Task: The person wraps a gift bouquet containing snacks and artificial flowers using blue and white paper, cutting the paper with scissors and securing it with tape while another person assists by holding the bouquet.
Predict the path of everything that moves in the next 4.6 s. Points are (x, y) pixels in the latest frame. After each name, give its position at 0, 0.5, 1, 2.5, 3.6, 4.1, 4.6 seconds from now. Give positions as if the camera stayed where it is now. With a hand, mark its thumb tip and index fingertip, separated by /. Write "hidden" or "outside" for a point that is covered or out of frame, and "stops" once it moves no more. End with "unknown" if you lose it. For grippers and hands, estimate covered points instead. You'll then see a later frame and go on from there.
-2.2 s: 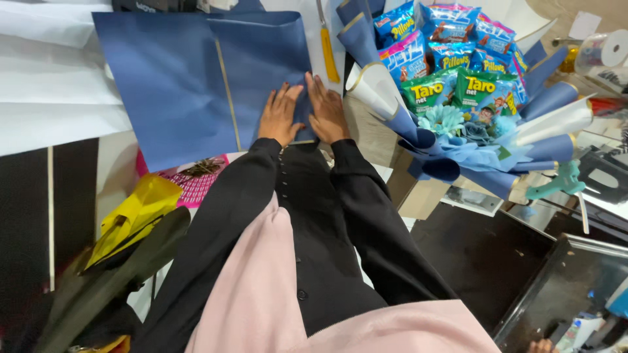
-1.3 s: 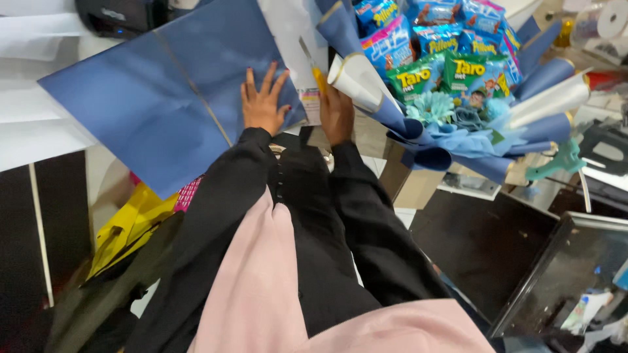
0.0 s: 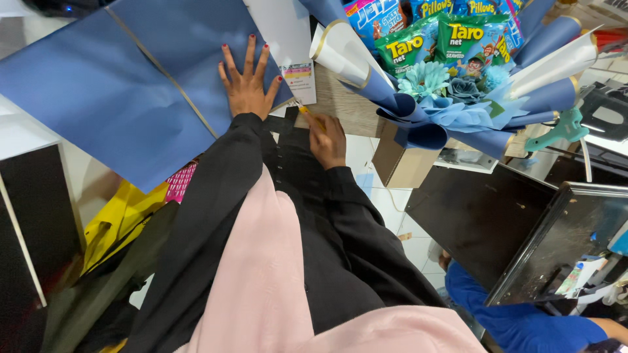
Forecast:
yellow utility knife: (308, 116) (308, 103) (289, 67) (274, 52) (289, 23) stops
blue gold-edged wrapping paper: (147, 83) (145, 84) (137, 80) (178, 100) (208, 84) (218, 96) (209, 77)
left hand: (284, 76)/(271, 39) (283, 77)/(270, 41) (282, 76)/(260, 37) (260, 75)/(247, 4) outside unknown
right hand: (314, 125)/(302, 110) (317, 114)/(304, 99) (300, 78)/(283, 59) (284, 66)/(264, 39) (258, 73)/(277, 37) (250, 105)/(247, 73) (284, 88)/(312, 59)

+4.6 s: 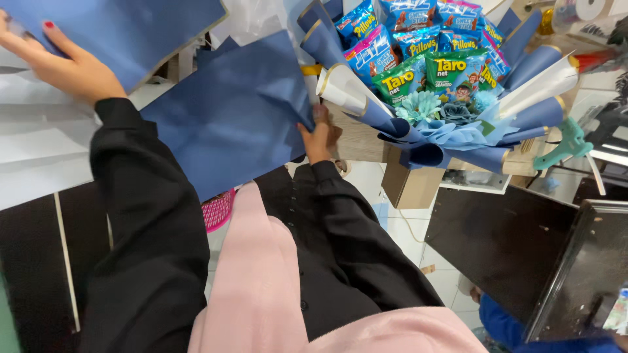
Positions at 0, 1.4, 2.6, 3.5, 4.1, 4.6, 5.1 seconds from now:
blue gold-edged wrapping paper: (231, 118) (270, 125) (260, 134) (270, 154) (272, 152) (275, 149) (277, 142)
blue gold-edged paper piece: hidden (135, 76) (135, 76) (118, 152) (78, 92) (232, 23) (265, 39)
right hand: (294, 123)/(318, 97) (261, 171)/(245, 147) (279, 168)/(297, 151) (292, 131)/(304, 123) (292, 130)/(304, 123) (296, 126)/(305, 120) (298, 124)/(309, 116)

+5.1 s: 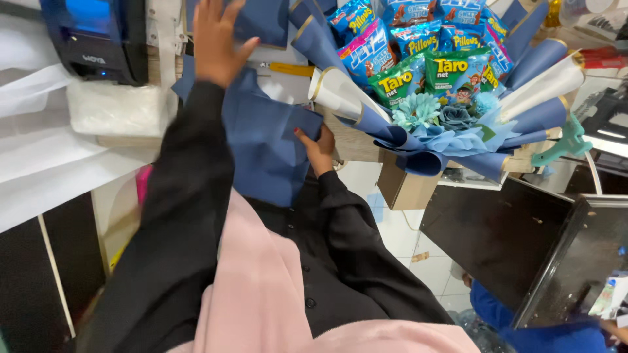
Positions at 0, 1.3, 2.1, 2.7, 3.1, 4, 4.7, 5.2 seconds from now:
yellow utility knife: (286, 69) (286, 69) (286, 69) (286, 69) (286, 69) (286, 69) (286, 69) (289, 84)
blue gold-edged wrapping paper: (273, 147) (247, 140) (242, 129) (241, 129) (242, 127) (247, 128) (247, 120) (244, 119)
right hand: (294, 129)/(305, 119) (265, 120)/(283, 83) (260, 142)/(246, 108) (260, 144)/(250, 105) (254, 133)/(255, 71) (283, 143)/(291, 117) (315, 167)/(309, 152) (302, 107)/(292, 80)

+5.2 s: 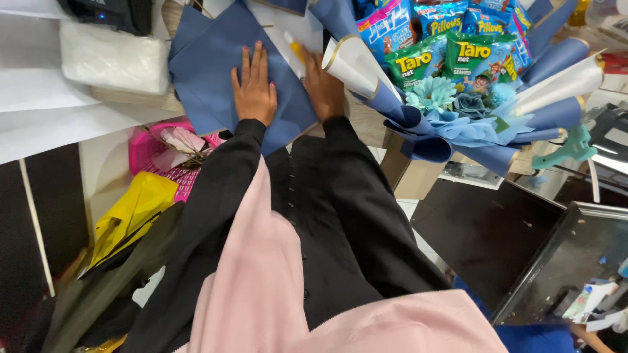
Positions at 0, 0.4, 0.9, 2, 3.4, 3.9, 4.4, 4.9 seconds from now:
yellow utility knife: (297, 49) (343, 144) (335, 135) (322, 102) (296, 65) (286, 47) (277, 32) (304, 36)
left hand: (274, 82)/(266, 44) (293, 80)/(280, 47) (307, 92)/(278, 50) (313, 96)/(278, 50) (288, 91)/(267, 26) (288, 93)/(266, 24) (288, 93)/(267, 23) (283, 88)/(250, 11)
right hand: (308, 77)/(301, 46) (351, 157)/(345, 141) (344, 149)/(339, 132) (334, 114)/(325, 98) (304, 75)/(296, 54) (299, 58)/(284, 36) (289, 41)/(273, 14) (308, 48)/(301, 16)

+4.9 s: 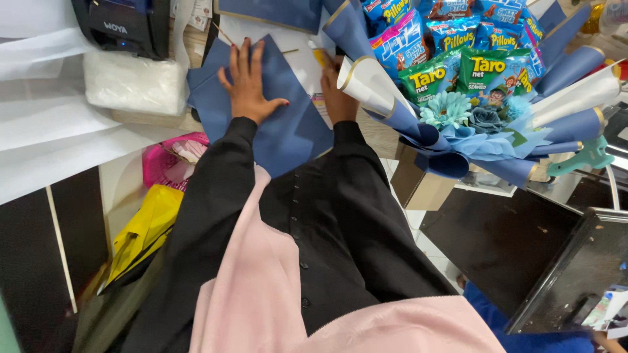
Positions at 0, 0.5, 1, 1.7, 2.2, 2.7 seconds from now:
blue gold-edged wrapping paper: (265, 106) (274, 100) (256, 49) (276, 148) (336, 141) (329, 143)
blue paper piece: hidden hidden (301, 185) (301, 185) (301, 185) (283, 182)
left hand: (298, 105)/(268, 34) (254, 42)/(259, 32) outside (201, 117)/(199, 119) (251, 109)/(238, 88) (220, 55)/(216, 52)
right hand: (323, 67)/(318, 37) (296, 98)/(305, 66) (327, 104)/(351, 86) (340, 152)/(346, 140) (374, 162)/(373, 168) (364, 162)/(366, 164)

